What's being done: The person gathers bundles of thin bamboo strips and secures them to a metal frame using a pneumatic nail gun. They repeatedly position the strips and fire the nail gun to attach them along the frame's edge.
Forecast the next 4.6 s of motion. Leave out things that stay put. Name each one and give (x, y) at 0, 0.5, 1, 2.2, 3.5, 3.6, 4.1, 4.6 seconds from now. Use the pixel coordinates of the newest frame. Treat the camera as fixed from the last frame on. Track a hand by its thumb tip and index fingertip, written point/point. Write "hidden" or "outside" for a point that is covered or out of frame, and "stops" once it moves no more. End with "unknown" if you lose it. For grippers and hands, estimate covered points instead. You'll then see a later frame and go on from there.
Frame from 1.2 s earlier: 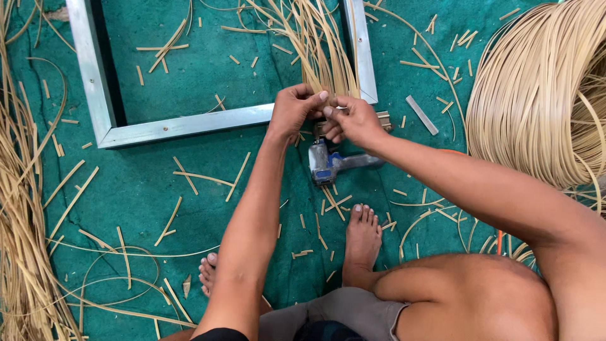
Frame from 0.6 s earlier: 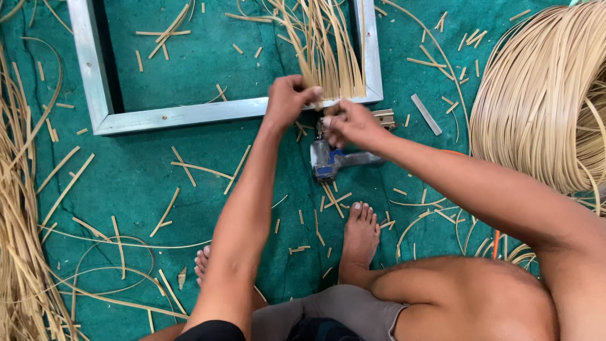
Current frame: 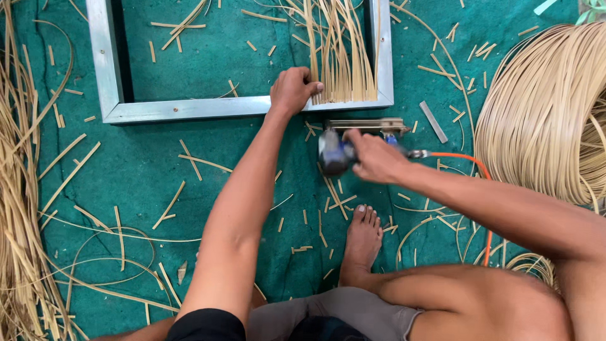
blue and grey pneumatic nail gun: (348, 148) (356, 78) (348, 77) (344, 76) (334, 79) (331, 84) (346, 156) (350, 152)
left hand: (320, 87)/(310, 90) (322, 83)/(308, 85) (314, 83)/(308, 86) (315, 82)/(309, 86) (311, 79)/(311, 78) (309, 79)/(311, 81) (322, 73)/(307, 80) (308, 64)/(304, 67)
right hand: (356, 171)/(352, 143) (351, 102)/(358, 87) (343, 100)/(358, 81) (340, 98)/(355, 80) (330, 99)/(348, 80) (330, 102)/(346, 86) (363, 168)/(329, 146) (360, 165)/(351, 146)

